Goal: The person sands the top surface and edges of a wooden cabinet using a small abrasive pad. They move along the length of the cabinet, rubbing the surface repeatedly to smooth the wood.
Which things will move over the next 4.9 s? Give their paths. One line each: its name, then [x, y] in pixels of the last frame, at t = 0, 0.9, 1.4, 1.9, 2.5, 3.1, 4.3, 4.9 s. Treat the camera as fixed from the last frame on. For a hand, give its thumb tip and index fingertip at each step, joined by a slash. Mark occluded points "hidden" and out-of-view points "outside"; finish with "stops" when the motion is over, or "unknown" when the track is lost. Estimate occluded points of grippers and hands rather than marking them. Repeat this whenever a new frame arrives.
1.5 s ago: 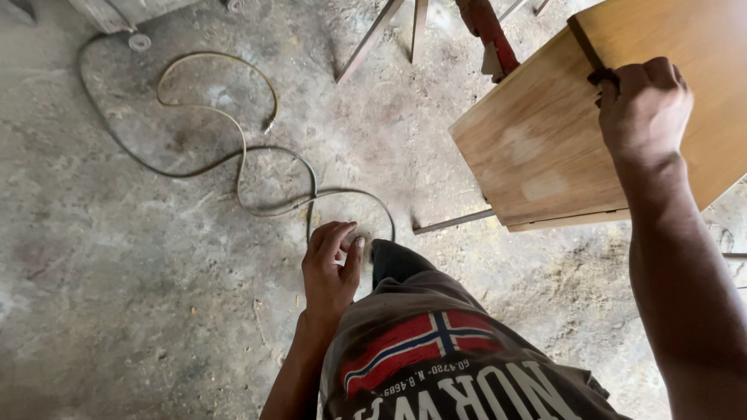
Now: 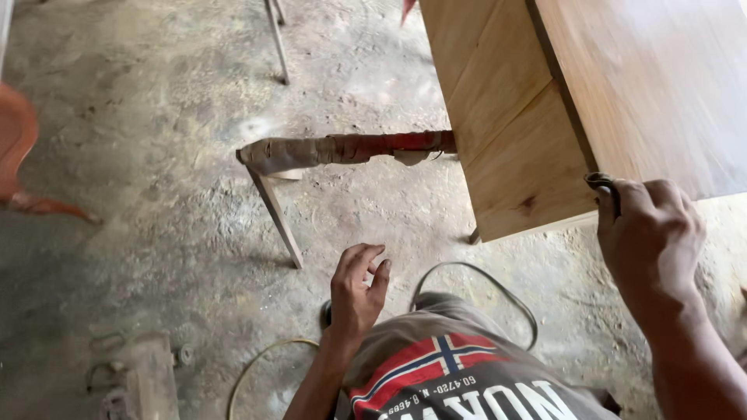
small dark abrasive pad: [602, 187] outside [419, 94] [421, 159] [629, 29] [611, 139] [623, 193] [581, 158]
left hand: [387, 262]/[382, 246] [318, 184]/[315, 170] [335, 161]/[335, 146] [307, 153]/[308, 143] [352, 155]/[354, 141] [431, 166]/[431, 153] [447, 161]/[447, 147] [294, 179]/[296, 162]
right hand: [602, 188]/[616, 188] outside [417, 90]/[420, 84] [422, 155]/[424, 151] [624, 21]/[628, 21] [625, 151]/[617, 138] [630, 201]/[635, 184] [589, 173]/[593, 171]

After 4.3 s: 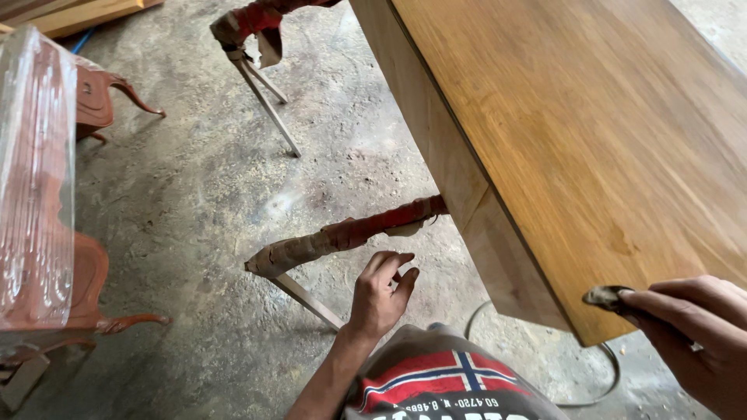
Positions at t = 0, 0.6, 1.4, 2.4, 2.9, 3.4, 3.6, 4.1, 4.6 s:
small dark abrasive pad: [608, 299] [556, 251] [455, 83] outside outside outside outside outside outside
left hand: [415, 272]/[412, 255] [273, 320]/[272, 302] [149, 285]/[148, 269] [178, 100]/[185, 94] [182, 0]/outside outside outside outside outside
right hand: [620, 308]/[619, 288] [568, 268]/[572, 267] [451, 101]/[456, 98] outside outside outside outside outside outside

